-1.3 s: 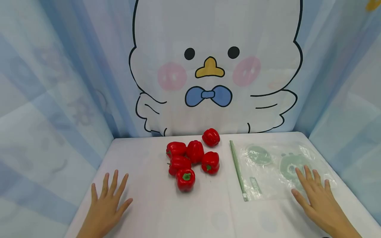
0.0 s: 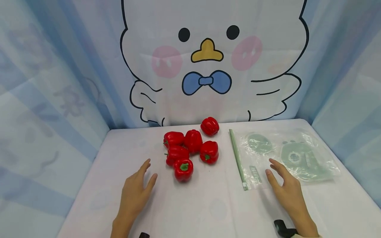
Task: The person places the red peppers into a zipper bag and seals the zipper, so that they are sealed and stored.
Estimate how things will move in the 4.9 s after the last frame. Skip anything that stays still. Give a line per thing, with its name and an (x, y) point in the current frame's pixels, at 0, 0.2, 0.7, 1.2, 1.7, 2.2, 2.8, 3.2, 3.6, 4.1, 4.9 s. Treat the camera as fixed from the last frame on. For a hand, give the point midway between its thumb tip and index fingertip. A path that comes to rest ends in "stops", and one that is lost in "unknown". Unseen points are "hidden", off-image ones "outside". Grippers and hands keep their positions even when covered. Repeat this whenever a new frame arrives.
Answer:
red bell pepper: (183, 171) (183, 171) (183, 171) (183, 171) (185, 170) (185, 176) (194, 173) (204, 169) (216, 164) (229, 158) (237, 158)
left hand: (156, 167) (162, 167) (174, 170) (180, 170) (183, 170) (185, 172) (195, 169) (205, 166) (217, 161) (228, 155) (237, 154)
right hand: (267, 163) (261, 162) (247, 163) (243, 166) (241, 168) (244, 168) (245, 170) (247, 171) (250, 170) (250, 169) (253, 165)

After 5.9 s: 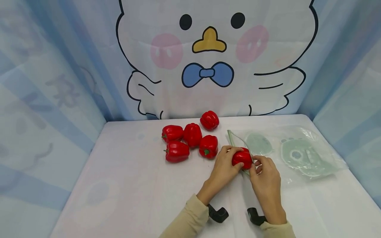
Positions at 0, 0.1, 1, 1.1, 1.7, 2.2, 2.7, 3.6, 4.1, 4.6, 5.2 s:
red bell pepper: (241, 159) (241, 158) (243, 153) (244, 150) (245, 146) (248, 145) stops
left hand: (243, 156) (243, 156) (245, 151) (243, 149) (243, 144) (245, 145) (247, 143) (242, 144) (241, 148) (233, 156) (201, 149)

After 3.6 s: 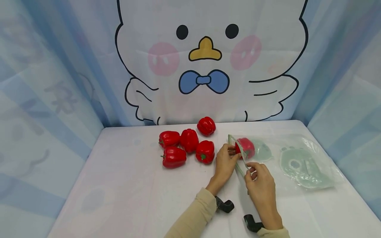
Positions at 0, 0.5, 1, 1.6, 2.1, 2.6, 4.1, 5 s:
red bell pepper: (174, 157) (174, 157) (174, 157) (174, 157) (174, 157) (174, 157) (176, 157) (186, 158)
left hand: (238, 149) (237, 152) (229, 161) (197, 154) (180, 147) (177, 153) (178, 156) (186, 155)

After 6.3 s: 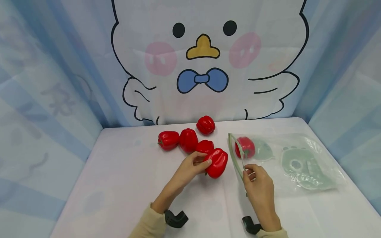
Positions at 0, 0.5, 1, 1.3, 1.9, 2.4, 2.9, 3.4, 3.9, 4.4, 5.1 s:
red bell pepper: (245, 147) (245, 147) (245, 147) (245, 147) (245, 147) (250, 147) (256, 146) (259, 146) (262, 145) (267, 143) (271, 143)
red bell pepper: (216, 163) (227, 163) (233, 159) (231, 159) (228, 157) (235, 155) (239, 152) (243, 151) (248, 151) (252, 151) (255, 150)
left hand: (210, 158) (222, 160) (228, 158) (227, 156) (226, 153) (231, 152) (233, 149) (236, 149) (238, 152) stops

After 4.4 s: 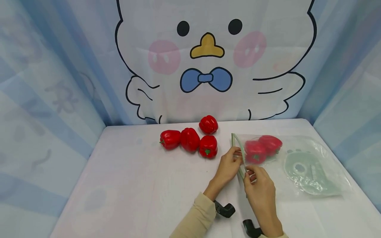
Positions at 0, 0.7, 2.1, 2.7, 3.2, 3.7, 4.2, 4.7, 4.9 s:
red bell pepper: (208, 147) (208, 147) (208, 145) (209, 145) (209, 145) (215, 147) (218, 148) (227, 153) (229, 154)
left hand: (242, 152) (243, 154) (224, 146) (218, 150) (216, 149) (221, 147) (222, 147) (231, 151) (234, 152)

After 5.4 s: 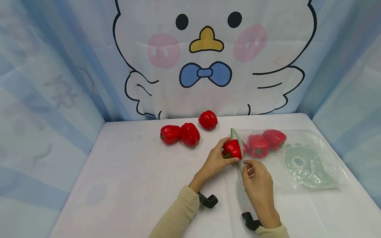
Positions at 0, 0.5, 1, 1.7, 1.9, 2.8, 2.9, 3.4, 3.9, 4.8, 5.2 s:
red bell pepper: (274, 139) (274, 139) (277, 139) (283, 138) (284, 139) (287, 138) stops
red bell pepper: (258, 146) (259, 146) (263, 147) (273, 149) (276, 149) (281, 150) stops
red bell pepper: (235, 149) (238, 148) (241, 147) (251, 149) (253, 150) (257, 151) stops
left hand: (235, 147) (237, 146) (238, 144) (243, 147) (245, 148) (245, 150) (243, 151) (238, 154) (232, 149) (197, 126) (192, 127)

